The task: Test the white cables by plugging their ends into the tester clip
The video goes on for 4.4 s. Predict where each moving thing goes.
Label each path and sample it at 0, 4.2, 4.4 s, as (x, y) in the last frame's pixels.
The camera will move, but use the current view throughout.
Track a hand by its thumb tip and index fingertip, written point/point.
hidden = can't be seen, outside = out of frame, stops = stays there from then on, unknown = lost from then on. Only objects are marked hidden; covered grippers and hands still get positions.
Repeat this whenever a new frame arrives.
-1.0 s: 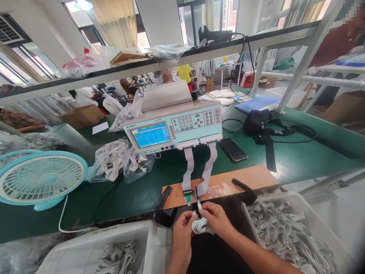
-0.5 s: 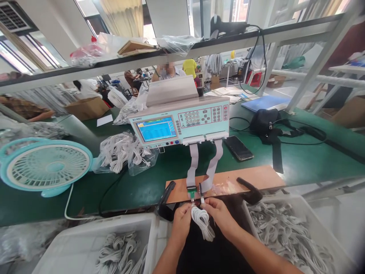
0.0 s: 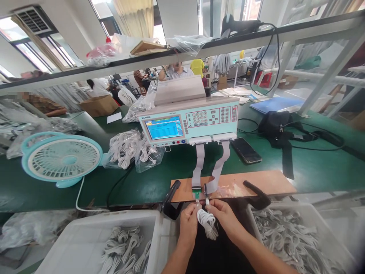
coiled white cable: hidden (219, 236) (224, 229)
coiled white cable: hidden (208, 239) (218, 259)
left hand: (200, 205)/(203, 211) (214, 215)/(216, 219) (218, 213)/(219, 214)
right hand: (206, 205)/(209, 211) (276, 231)/(276, 231) (236, 235)/(232, 228)

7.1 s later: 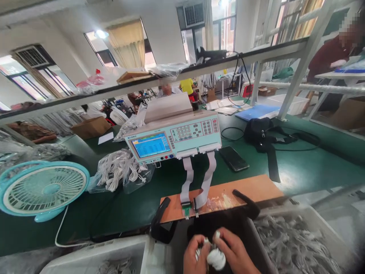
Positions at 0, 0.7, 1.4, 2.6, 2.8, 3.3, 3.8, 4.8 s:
coiled white cable: (216, 258) (197, 241) (198, 238) (197, 240) (196, 241) (196, 241) hidden hidden
coiled white cable: hidden (190, 273) (188, 265) (187, 261) (186, 261) (189, 271) outside outside
left hand: (209, 242)/(208, 249) (195, 231)/(197, 232) (189, 224)/(193, 233) (189, 219)/(193, 230) (188, 217)/(191, 229) (191, 220)/(192, 232) (202, 232)/(208, 242) unknown
right hand: (215, 237)/(217, 247) (197, 223)/(197, 233) (193, 221)/(195, 228) (194, 221)/(191, 226) (194, 221)/(191, 226) (192, 226)/(195, 233) (247, 251)/(245, 252) (221, 246)/(223, 254)

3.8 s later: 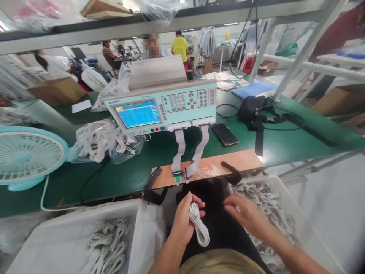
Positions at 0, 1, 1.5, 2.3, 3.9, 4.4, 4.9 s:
coiled white cable: (199, 225) (203, 225) (206, 224) (192, 205) (182, 198) (181, 198) (179, 198)
right hand: (227, 204)/(226, 205) (207, 202)/(207, 207) (198, 202)/(196, 204) (188, 187)/(191, 192) (184, 187)/(186, 187) unknown

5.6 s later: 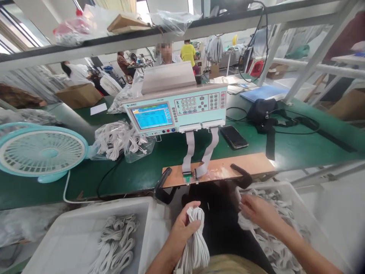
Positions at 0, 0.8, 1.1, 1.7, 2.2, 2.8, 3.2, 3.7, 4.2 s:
coiled white cable: (199, 240) (206, 235) (198, 226) (203, 207) (204, 205) (203, 206) (203, 207) (200, 203) (201, 218)
coiled white cable: (187, 253) (190, 245) (189, 239) (184, 228) (176, 222) (191, 225) (189, 217) (187, 206) (189, 231)
left hand: (201, 220)/(199, 203) (201, 205)/(206, 202) (196, 200)/(198, 199) (191, 190)/(192, 193) (189, 189)/(188, 200) (189, 186)/(191, 197) (189, 184)/(191, 196) (186, 183)/(191, 193) (191, 188)/(194, 199)
right hand: (237, 204)/(240, 208) (209, 220)/(206, 221) (202, 207)/(203, 213) (196, 188)/(197, 194) (196, 185)/(199, 193) (195, 185)/(197, 194) (194, 186)/(194, 194) (194, 186)/(195, 193) (196, 192)/(202, 201)

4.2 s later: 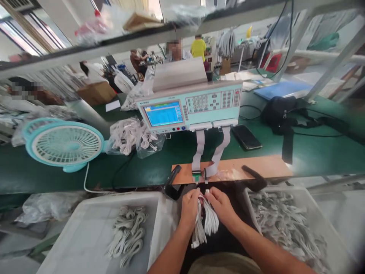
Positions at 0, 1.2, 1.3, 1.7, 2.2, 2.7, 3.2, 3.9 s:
coiled white cable: (198, 229) (221, 256) (214, 232) (210, 203) (207, 199) (204, 197) stops
left hand: (201, 187)/(203, 197) (215, 242)/(214, 248) (211, 219)/(212, 226) (205, 192)/(206, 195) (204, 189)/(206, 196) (198, 186)/(200, 191) (199, 186)/(201, 186) (199, 186)/(201, 187)
right hand: (207, 192)/(212, 201) (220, 235)/(219, 237) (216, 216)/(216, 220) (207, 187)/(208, 194) (205, 183)/(206, 191) (204, 182)/(203, 188) stops

